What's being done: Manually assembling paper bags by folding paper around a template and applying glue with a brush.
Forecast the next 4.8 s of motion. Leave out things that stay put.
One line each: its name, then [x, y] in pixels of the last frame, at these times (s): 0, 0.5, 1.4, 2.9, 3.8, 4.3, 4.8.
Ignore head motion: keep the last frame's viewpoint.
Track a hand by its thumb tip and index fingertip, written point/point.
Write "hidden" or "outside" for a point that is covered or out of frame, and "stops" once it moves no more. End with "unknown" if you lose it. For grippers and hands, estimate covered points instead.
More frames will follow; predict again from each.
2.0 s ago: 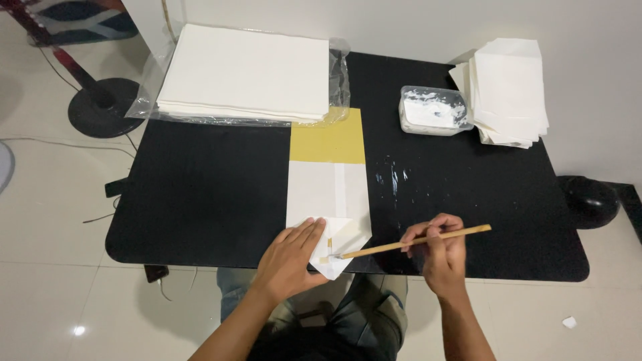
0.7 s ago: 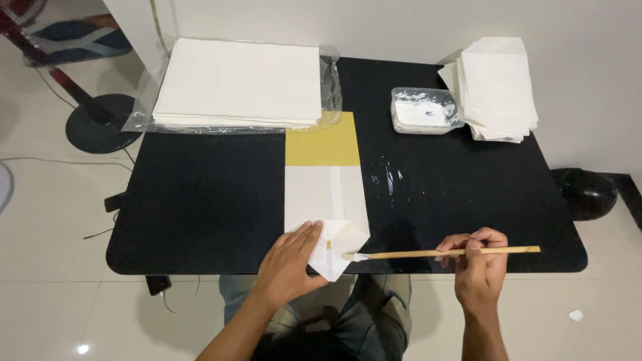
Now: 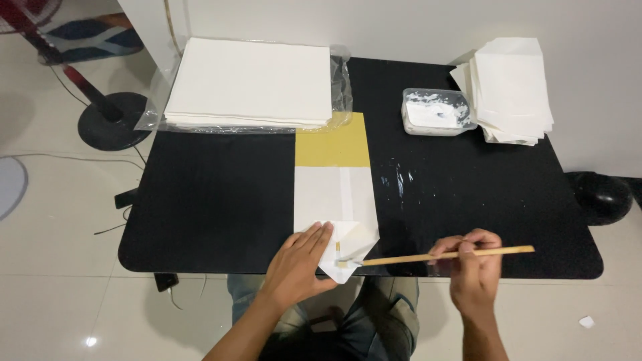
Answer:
wooden glue brush: [437, 257] [434, 257] [436, 257] [459, 140] stops
yellow cardboard template: [333, 159] [333, 159] [333, 159] [333, 159] [322, 185] [332, 189] [323, 225]
folded white paper bag: [336, 216] [336, 217] [335, 216] [336, 214] [316, 247] [323, 247] [315, 286]
left hand: [336, 281]/[331, 228] [335, 282]/[331, 229] [338, 281]/[330, 228] [337, 249]/[336, 206] [321, 303]/[315, 282] [318, 301]/[321, 279] [297, 285]/[304, 307]
right hand: [464, 242]/[469, 241] [461, 242]/[464, 241] [465, 239]/[468, 239] [416, 200]/[443, 186] [340, 171]/[355, 150] [360, 159]/[370, 151] [327, 276]/[333, 248]

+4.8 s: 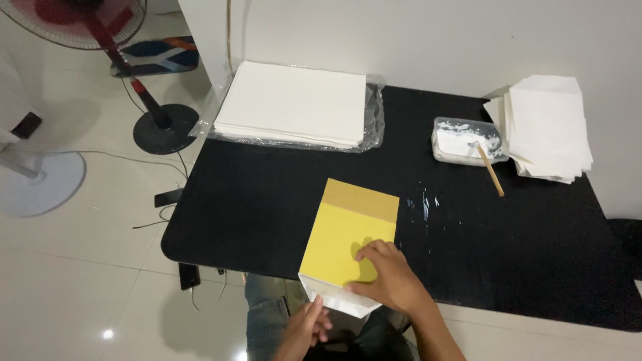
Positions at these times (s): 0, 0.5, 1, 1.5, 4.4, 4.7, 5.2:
yellow cardboard template: [349, 239] [351, 235] [347, 236] [348, 235] [333, 195] stops
folded white paper bag: [335, 300] [333, 296] [336, 292] [337, 294] [556, 131] [550, 130] [548, 132]
left hand: [318, 296]/[323, 319] [330, 281]/[338, 299] [332, 294]/[328, 309] [336, 299]/[326, 314] unknown
right hand: [348, 290]/[356, 264] [337, 280]/[350, 265] [338, 286]/[365, 235] [334, 260]/[360, 226] [607, 111]/[628, 106] [554, 88]/[578, 92] [526, 95]/[547, 90]

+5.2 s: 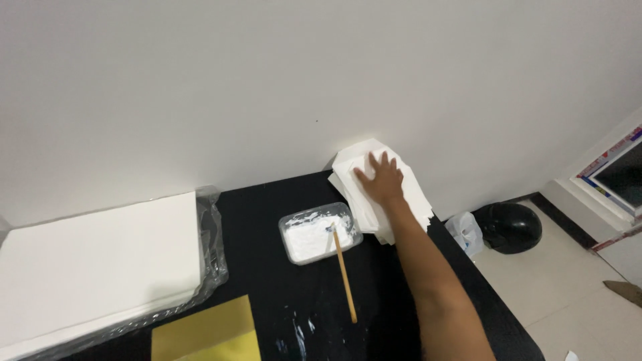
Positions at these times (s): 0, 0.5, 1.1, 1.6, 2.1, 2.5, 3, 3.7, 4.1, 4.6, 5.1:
yellow cardboard template: [208, 336] outside outside outside outside outside stops
white paper sheet: [100, 269] [100, 269] [100, 269] [100, 269] [100, 269] [100, 269] [100, 269] [93, 266] [74, 285] outside outside
right hand: [354, 168]/[370, 155] [407, 272]/[408, 262] outside outside outside outside outside outside outside outside outside

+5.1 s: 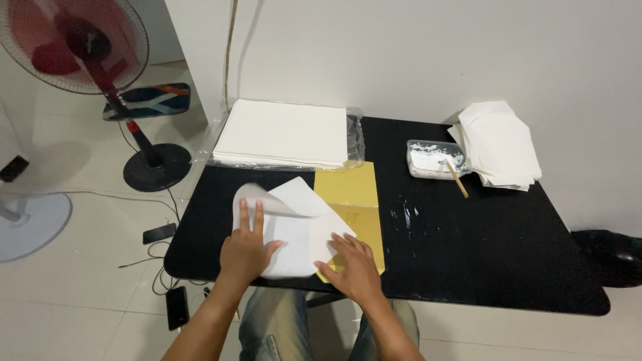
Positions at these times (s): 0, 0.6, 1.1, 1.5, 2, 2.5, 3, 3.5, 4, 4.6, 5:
yellow cardboard template: [351, 217] [351, 217] [351, 217] [351, 217] [344, 221] [346, 220] [337, 218] [336, 220] [333, 218] [325, 219] [331, 223]
white paper sheet: [289, 231] [297, 227] [279, 218] [259, 237] [241, 267] [239, 277] [280, 278] [291, 270] [309, 262] [313, 257] [314, 257]
left hand: [282, 244]/[258, 204] [310, 231]/[315, 214] [290, 230]/[269, 185] [277, 237]/[251, 208] [256, 261]/[236, 219] [256, 279]/[234, 229] [288, 259]/[269, 227] [289, 260]/[273, 235] [287, 253]/[280, 225] [280, 243]/[283, 221] [281, 242]/[283, 220]
right hand: [317, 264]/[328, 242] [316, 264]/[329, 241] [315, 263]/[325, 242] [316, 268]/[324, 242] [343, 293]/[341, 264] [359, 283]/[351, 257] [334, 278]/[329, 255] [335, 286]/[329, 268] [333, 283]/[327, 266] [332, 283]/[324, 268] [329, 283]/[323, 269]

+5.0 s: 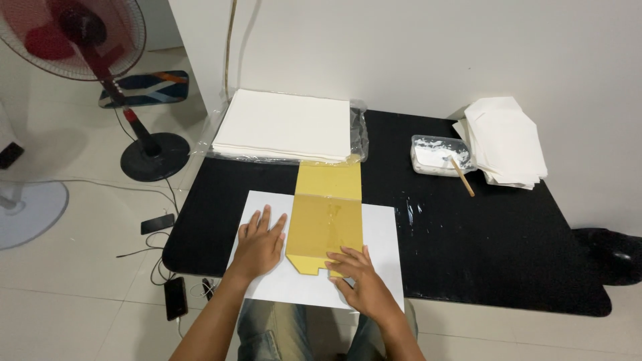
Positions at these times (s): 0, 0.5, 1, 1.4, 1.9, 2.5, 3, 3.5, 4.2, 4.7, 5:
white paper sheet: [316, 254] [316, 254] [313, 252] [326, 257] [338, 253] [340, 253] [343, 251] [341, 245] [340, 243] [336, 249] [340, 252]
left hand: [282, 237]/[284, 215] [222, 267]/[208, 282] [240, 235]/[233, 259] [267, 214]/[268, 230] [306, 220]/[291, 212] [312, 241]/[304, 220] [310, 237]/[304, 218] [310, 233]/[304, 211] [310, 230]/[303, 206] [310, 239]/[306, 220] [316, 246]/[312, 216]
right hand: [331, 280]/[325, 265] [332, 278]/[326, 265] [335, 274]/[328, 271] [333, 277]/[328, 270] [336, 272]/[334, 272] [338, 268]/[345, 254] [346, 278]/[342, 264] [341, 271]/[337, 261] [339, 278]/[336, 265] [336, 281]/[337, 267] [344, 286]/[343, 269]

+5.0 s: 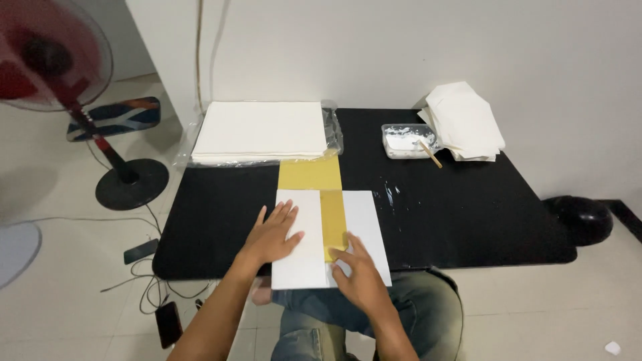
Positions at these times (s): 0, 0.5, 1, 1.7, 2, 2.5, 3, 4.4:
yellow cardboard template: [329, 203] [329, 203] [329, 203] [329, 203] [329, 203] [329, 203] [329, 203] [311, 171]
white paper sheet: [327, 239] [330, 238] [326, 237] [310, 235] [310, 235] [311, 237] [311, 230] [315, 222]
left hand: [302, 232]/[295, 206] [295, 247]/[287, 219] [303, 245]/[302, 203] [304, 247]/[303, 199] [312, 237]/[316, 204] [320, 239]/[317, 209] [318, 231]/[318, 200] [300, 236]/[295, 206]
right hand: [334, 265]/[331, 250] [384, 266]/[394, 267] [362, 232]/[373, 243] [316, 236]/[327, 245] [316, 244]/[323, 249] [339, 229]/[334, 218] [348, 270]/[345, 245] [333, 217]/[325, 205]

